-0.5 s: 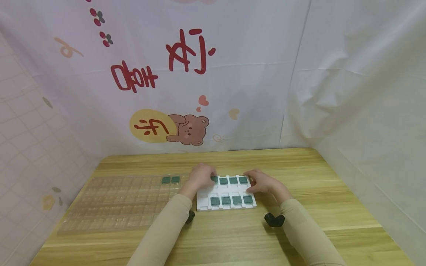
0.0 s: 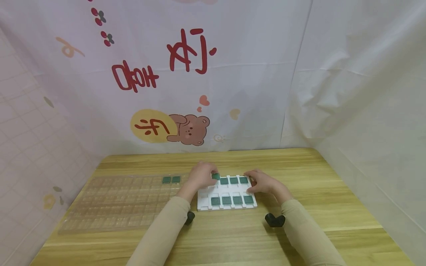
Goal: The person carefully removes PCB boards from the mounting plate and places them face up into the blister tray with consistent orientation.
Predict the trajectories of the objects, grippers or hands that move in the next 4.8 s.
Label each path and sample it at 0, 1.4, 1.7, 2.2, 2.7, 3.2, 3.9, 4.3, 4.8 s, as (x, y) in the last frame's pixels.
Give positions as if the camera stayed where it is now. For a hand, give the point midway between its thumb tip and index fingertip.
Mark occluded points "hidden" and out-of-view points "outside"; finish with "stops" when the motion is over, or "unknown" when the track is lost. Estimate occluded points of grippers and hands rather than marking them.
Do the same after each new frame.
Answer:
small green square PCB: (216, 177) (204, 174) (198, 172) (191, 171) (188, 172) (186, 175) (187, 177) stops
left hand: (217, 179) (206, 176) (199, 174) (192, 174) (187, 174) (186, 176) (186, 178) stops

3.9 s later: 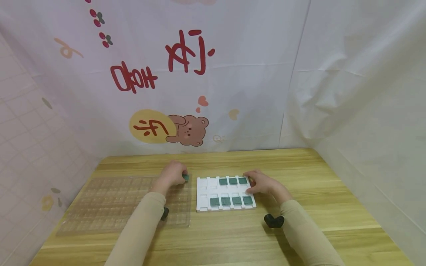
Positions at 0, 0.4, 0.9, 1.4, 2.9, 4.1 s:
left hand: (185, 179) (185, 180) (185, 181) (185, 180) (201, 175) (216, 193)

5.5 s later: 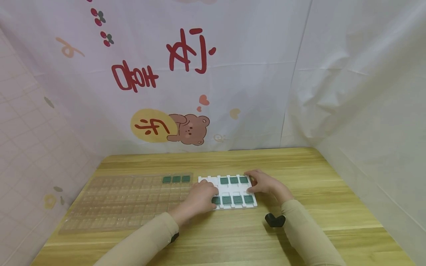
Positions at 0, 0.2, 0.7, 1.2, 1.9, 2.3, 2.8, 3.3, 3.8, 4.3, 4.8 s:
small green square PCB: (216, 200) (216, 200) (216, 200) (217, 200) (217, 200) (217, 200) (217, 195) (214, 189) (208, 187) (197, 185) (188, 183)
left hand: (215, 204) (215, 204) (215, 204) (214, 205) (213, 204) (215, 202) (218, 198) (216, 192) (210, 189) (198, 187) (189, 185)

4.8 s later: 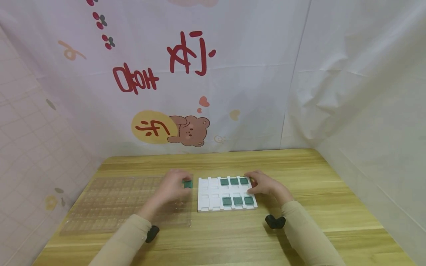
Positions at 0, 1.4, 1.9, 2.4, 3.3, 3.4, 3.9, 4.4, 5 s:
small green square PCB: (188, 184) (168, 184) (166, 186) (166, 188) stops
left hand: (189, 186) (168, 186) (166, 189) (165, 189) (165, 190) (165, 190) (167, 186) (171, 177) (181, 169)

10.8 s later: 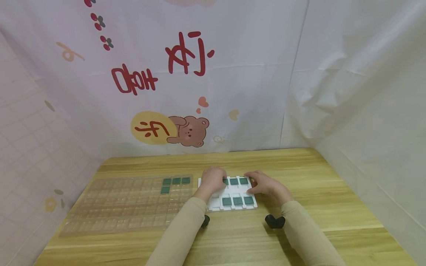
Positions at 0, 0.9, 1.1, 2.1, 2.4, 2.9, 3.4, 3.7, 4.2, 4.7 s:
small green square PCB: (225, 182) (225, 182) (225, 181) (230, 174) (229, 172) (226, 169) (218, 169) (213, 170) (202, 171) (191, 169)
left hand: (226, 183) (226, 183) (227, 183) (233, 176) (232, 173) (229, 170) (221, 170) (216, 171) (205, 173) (194, 170)

